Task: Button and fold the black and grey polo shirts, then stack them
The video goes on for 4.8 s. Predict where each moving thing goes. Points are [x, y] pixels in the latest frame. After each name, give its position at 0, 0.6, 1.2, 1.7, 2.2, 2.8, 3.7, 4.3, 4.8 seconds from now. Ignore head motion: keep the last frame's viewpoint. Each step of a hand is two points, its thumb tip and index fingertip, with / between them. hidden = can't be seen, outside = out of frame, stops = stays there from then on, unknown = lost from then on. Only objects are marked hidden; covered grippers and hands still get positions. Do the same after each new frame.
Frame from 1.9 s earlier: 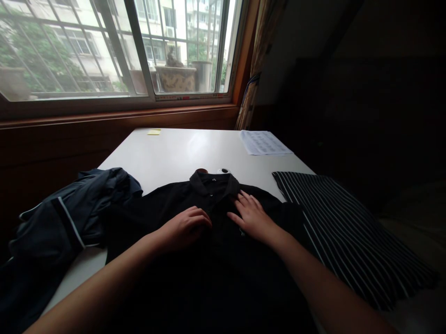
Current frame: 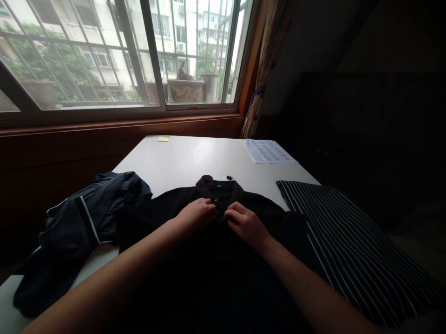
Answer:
right hand: [230, 219]/[223, 219] [229, 218]/[222, 217] [231, 214]/[225, 214] [231, 213]/[228, 215] [231, 215]/[236, 209] [227, 214]/[225, 218] [224, 215]/[223, 211] stops

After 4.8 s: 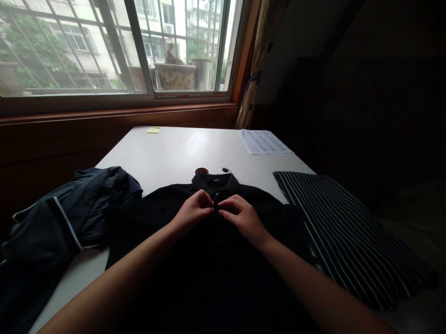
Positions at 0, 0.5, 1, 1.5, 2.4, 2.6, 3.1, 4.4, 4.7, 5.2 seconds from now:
left hand: [216, 210]/[210, 204] [216, 210]/[213, 205] [217, 209]/[214, 205] [216, 207]/[208, 203] [216, 206]/[209, 196] [217, 207]/[210, 196] [218, 209]/[213, 198] [206, 220]/[219, 217] [203, 215]/[215, 216] [201, 211]/[216, 209]

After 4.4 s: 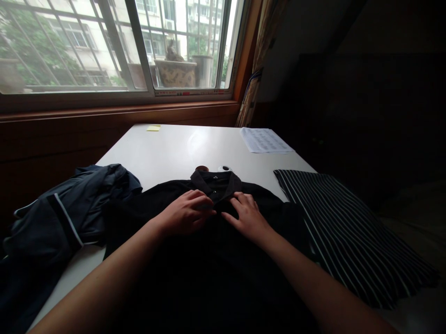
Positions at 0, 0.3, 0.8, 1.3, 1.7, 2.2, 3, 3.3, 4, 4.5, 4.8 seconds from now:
left hand: [205, 217]/[219, 215] [203, 213]/[215, 214] [201, 209]/[216, 207] [202, 209]/[216, 209] [205, 214]/[218, 210] [203, 212]/[218, 212] [207, 201]/[215, 195] [210, 195]/[216, 191] [213, 193]/[213, 193] [212, 196]/[216, 193] [211, 197]/[212, 192]
right hand: [224, 214]/[225, 202] [226, 211]/[225, 202] [228, 209]/[225, 203] [228, 210]/[225, 203] [231, 206]/[229, 196] [232, 205]/[226, 191] [234, 201]/[229, 199] [235, 201]/[229, 200] [236, 198]/[230, 197] stops

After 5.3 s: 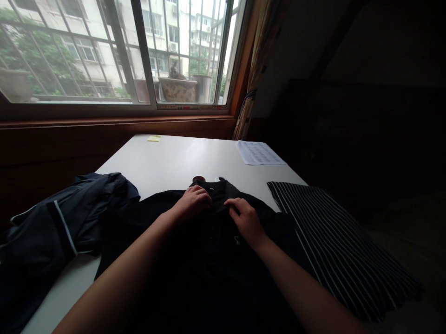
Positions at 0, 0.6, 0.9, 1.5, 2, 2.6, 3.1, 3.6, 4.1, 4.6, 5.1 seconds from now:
left hand: [210, 206]/[211, 204] [217, 209]/[219, 206] [218, 211]/[216, 206] [213, 209]/[220, 208] [213, 210]/[216, 209] [212, 203]/[212, 201] [218, 206]/[219, 207] [220, 207]/[220, 206] [219, 207]/[218, 206] [218, 207]/[218, 206] [220, 210]/[223, 199]

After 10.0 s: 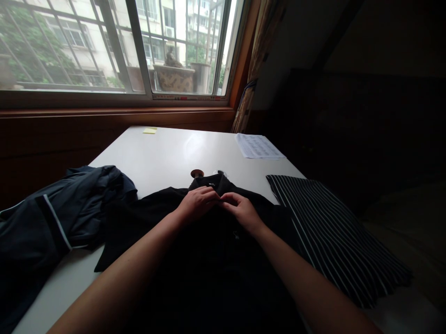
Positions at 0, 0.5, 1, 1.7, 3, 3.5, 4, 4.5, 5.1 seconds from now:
left hand: [218, 201]/[219, 201] [218, 201]/[220, 200] [218, 202]/[220, 202] [214, 202]/[218, 204] [189, 182]/[195, 174] [188, 189]/[189, 178] [180, 182]/[183, 173] [175, 183]/[182, 174] [200, 223]/[206, 202]
right hand: [221, 203]/[220, 199] [221, 203]/[222, 200] [224, 205]/[222, 201] [223, 205]/[220, 203] [214, 216]/[209, 201] [218, 211]/[213, 199] [223, 209]/[220, 192] [240, 208]/[240, 193] [219, 201]/[219, 188]

